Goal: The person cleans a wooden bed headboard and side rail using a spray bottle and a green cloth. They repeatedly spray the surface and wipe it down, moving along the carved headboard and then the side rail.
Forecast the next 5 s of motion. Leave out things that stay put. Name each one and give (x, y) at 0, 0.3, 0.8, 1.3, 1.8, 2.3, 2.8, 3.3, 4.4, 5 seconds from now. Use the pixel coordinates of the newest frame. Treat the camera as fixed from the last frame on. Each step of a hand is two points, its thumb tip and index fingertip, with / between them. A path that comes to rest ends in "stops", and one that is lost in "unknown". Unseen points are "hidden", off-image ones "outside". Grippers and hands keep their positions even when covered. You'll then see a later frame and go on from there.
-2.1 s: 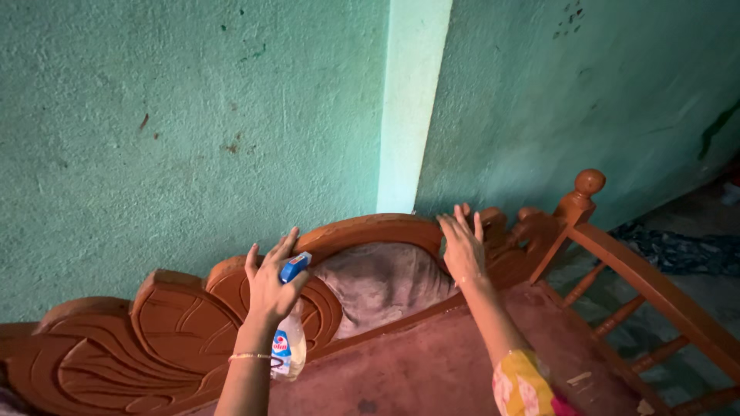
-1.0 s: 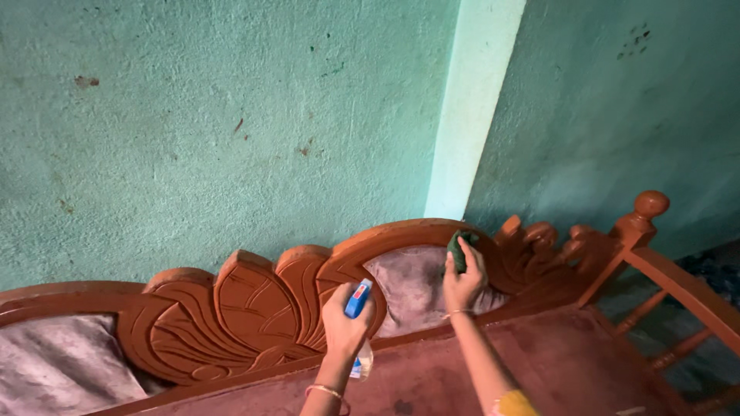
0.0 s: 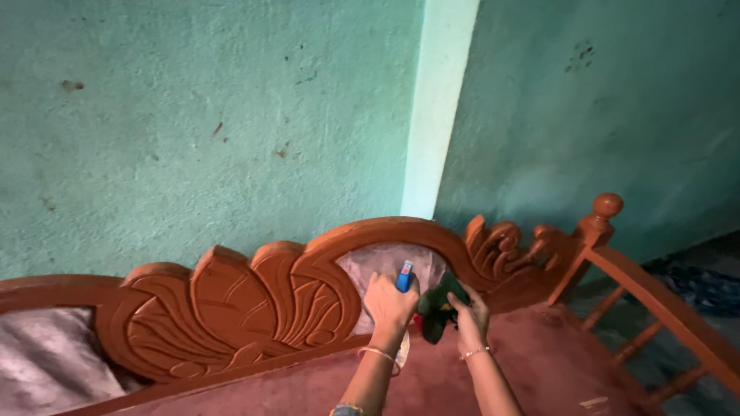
clear spray bottle with blue trigger: (401, 312) (430, 311) (359, 315) (276, 307) (284, 294) (284, 299) (286, 299) (305, 305) (339, 297) (340, 298)
dark green cloth: (441, 306) (463, 317) (454, 312) (337, 258) (399, 233) (336, 262) (398, 238) (394, 243) (463, 266) (431, 268)
left hand: (412, 277)/(402, 287) (444, 281)/(432, 283) (361, 276)/(355, 290) (297, 265)/(295, 253) (296, 268)/(297, 256) (296, 269)/(296, 256) (299, 269)/(297, 256) (324, 273)/(320, 263) (361, 272)/(363, 257) (359, 271)/(359, 241)
right hand: (450, 293)/(454, 281) (475, 303)/(478, 291) (465, 300)/(468, 289) (319, 281)/(307, 269) (403, 247)/(393, 228) (325, 283)/(310, 274) (379, 248)/(398, 227) (391, 254)/(373, 248) (455, 277)/(458, 260) (421, 268)/(431, 256)

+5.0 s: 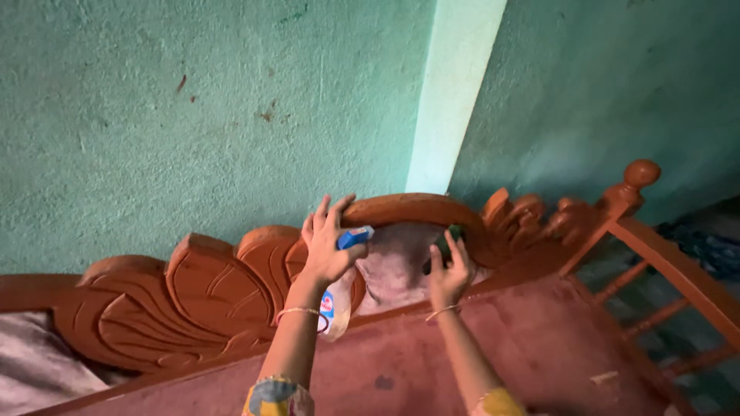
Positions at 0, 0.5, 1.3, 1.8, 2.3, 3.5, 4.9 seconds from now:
clear spray bottle with blue trigger: (341, 287) (389, 358) (381, 334) (426, 328) (458, 333) (415, 372) (483, 349)
dark green cloth: (446, 246) (375, 305) (279, 333) (310, 332) (331, 334) (364, 346) (396, 337)
left hand: (365, 255)/(363, 218) (391, 312)/(384, 300) (308, 322)/(296, 312) (335, 324)/(327, 317) (355, 333)/(347, 321) (384, 349)/(379, 335) (412, 341)/(409, 331)
right hand: (434, 246)/(446, 233) (397, 327)/(391, 301) (363, 299)/(372, 301) (412, 286)/(425, 302) (447, 288)/(458, 302) (397, 343)/(409, 344) (474, 324)/(481, 329)

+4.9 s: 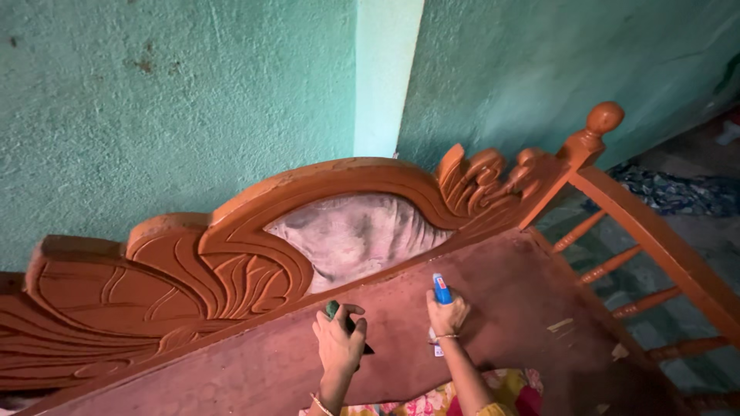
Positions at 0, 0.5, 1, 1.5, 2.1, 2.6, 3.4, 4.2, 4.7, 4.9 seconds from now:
clear spray bottle with blue trigger: (441, 314) (378, 308) (331, 344) (302, 361) (204, 294) (200, 277) (186, 290) (181, 283) (187, 282) (192, 281)
dark green cloth: (343, 320) (327, 315) (307, 311) (307, 308) (356, 230) (299, 245) (294, 226) (368, 210) (324, 206) (396, 208)
left hand: (362, 323)/(359, 312) (344, 321)/(340, 301) (342, 317)/(329, 294) (302, 334)/(304, 293) (241, 252)/(224, 228) (227, 249)/(211, 213) (206, 265)/(193, 231) (199, 267)/(188, 235) (207, 266)/(192, 234) (208, 264)/(194, 235)
right hand: (430, 289)/(438, 294) (359, 284)/(369, 284) (362, 293)/(338, 283) (315, 310)/(307, 286) (363, 215)/(365, 205) (268, 260)/(246, 250) (302, 239)/(301, 214) (358, 214)/(373, 198) (333, 225)/(313, 213) (390, 223)/(392, 206)

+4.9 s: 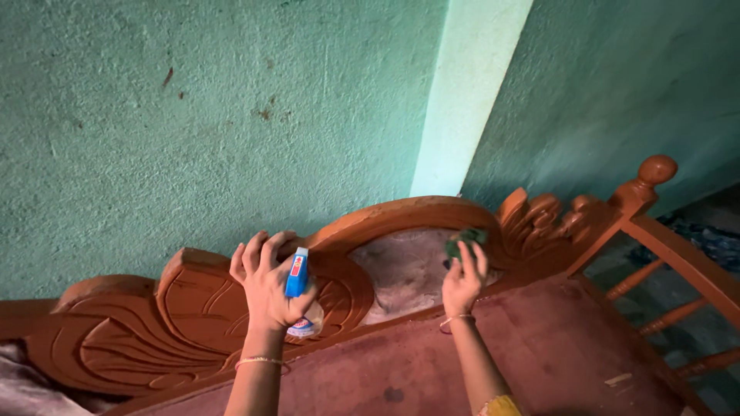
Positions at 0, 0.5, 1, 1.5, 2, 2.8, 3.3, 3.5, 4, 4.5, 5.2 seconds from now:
clear spray bottle with blue trigger: (302, 296) (300, 296) (294, 300) (290, 298) (292, 299) (321, 303) (332, 292) (333, 292) (332, 292) (337, 287) (340, 285)
dark green cloth: (464, 245) (416, 253) (390, 293) (391, 260) (415, 273) (403, 271) (387, 313) (389, 306) (395, 315) (480, 291) (460, 303)
left hand: (316, 282)/(306, 256) (317, 284)/(305, 256) (309, 288)/(298, 258) (305, 287)/(295, 258) (307, 289)/(297, 259) (332, 287)/(325, 278) (350, 290)/(339, 265) (357, 286)/(341, 259) (350, 287)/(340, 260) (354, 283)/(342, 259) (359, 279)/(344, 255)
right hand: (457, 259)/(460, 244) (401, 260)/(415, 245) (392, 308)/(372, 296) (373, 289)/(362, 268) (390, 279)/(369, 273) (413, 271)/(397, 264) (390, 322)/(372, 313) (381, 314)/(369, 308) (389, 332)/(381, 326) (481, 288)/(489, 281) (463, 293)/(468, 297)

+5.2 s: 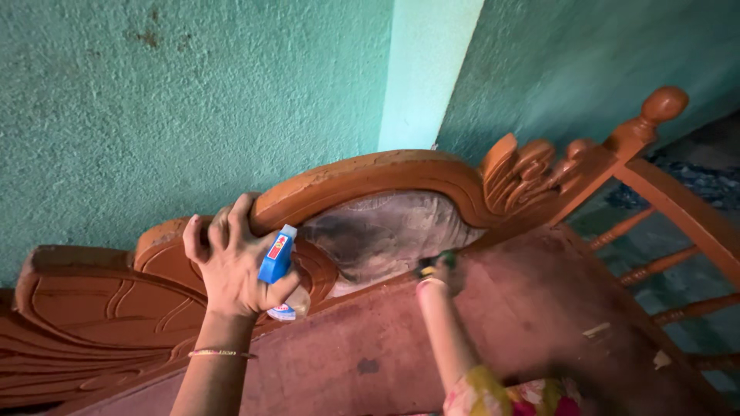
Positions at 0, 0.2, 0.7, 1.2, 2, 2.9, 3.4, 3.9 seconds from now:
clear spray bottle with blue trigger: (282, 275) (284, 275) (280, 273) (284, 275) (281, 277) (272, 278) (268, 280) (282, 276)
dark green cloth: (439, 265) (474, 244) (357, 284) (470, 237) (488, 220) (440, 228) (332, 235) (457, 243)
right hand: (443, 253)/(448, 257) (473, 236)/(487, 232) (342, 284)/(357, 277) (470, 229)/(483, 225) (483, 211)/(499, 208) (445, 236)/(440, 222) (328, 258)/(308, 244) (456, 239)/(467, 225)

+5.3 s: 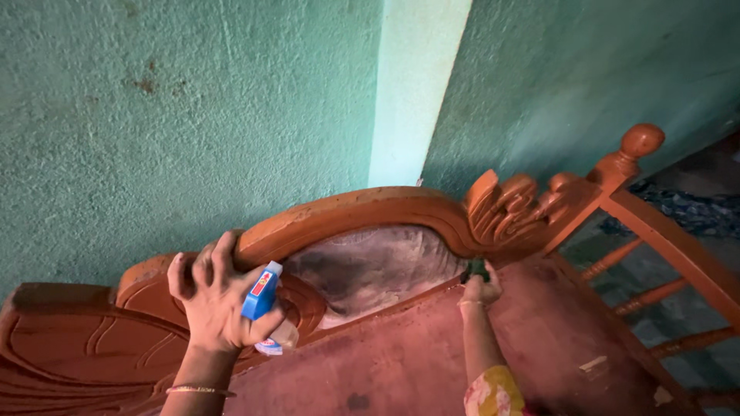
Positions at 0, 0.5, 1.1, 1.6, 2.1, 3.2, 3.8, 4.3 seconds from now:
clear spray bottle with blue trigger: (268, 310) (267, 310) (256, 313) (255, 312) (261, 307) (251, 379) (424, 347) (467, 332)
dark green cloth: (475, 272) (349, 331) (425, 302) (377, 322) (432, 298) (316, 232) (488, 290) (530, 302)
left hand: (291, 306)/(273, 267) (292, 307)/(273, 268) (281, 308)/(268, 268) (277, 305)/(263, 272) (276, 298)/(266, 270) (270, 353)/(254, 315) (450, 299)/(427, 289) (493, 290)/(472, 290)
right hand: (478, 271)/(485, 259) (357, 314)/(356, 310) (418, 282)/(416, 283) (377, 307)/(386, 305) (427, 284)/(431, 285) (303, 274)/(272, 262) (497, 288)/(505, 269) (541, 302)/(550, 283)

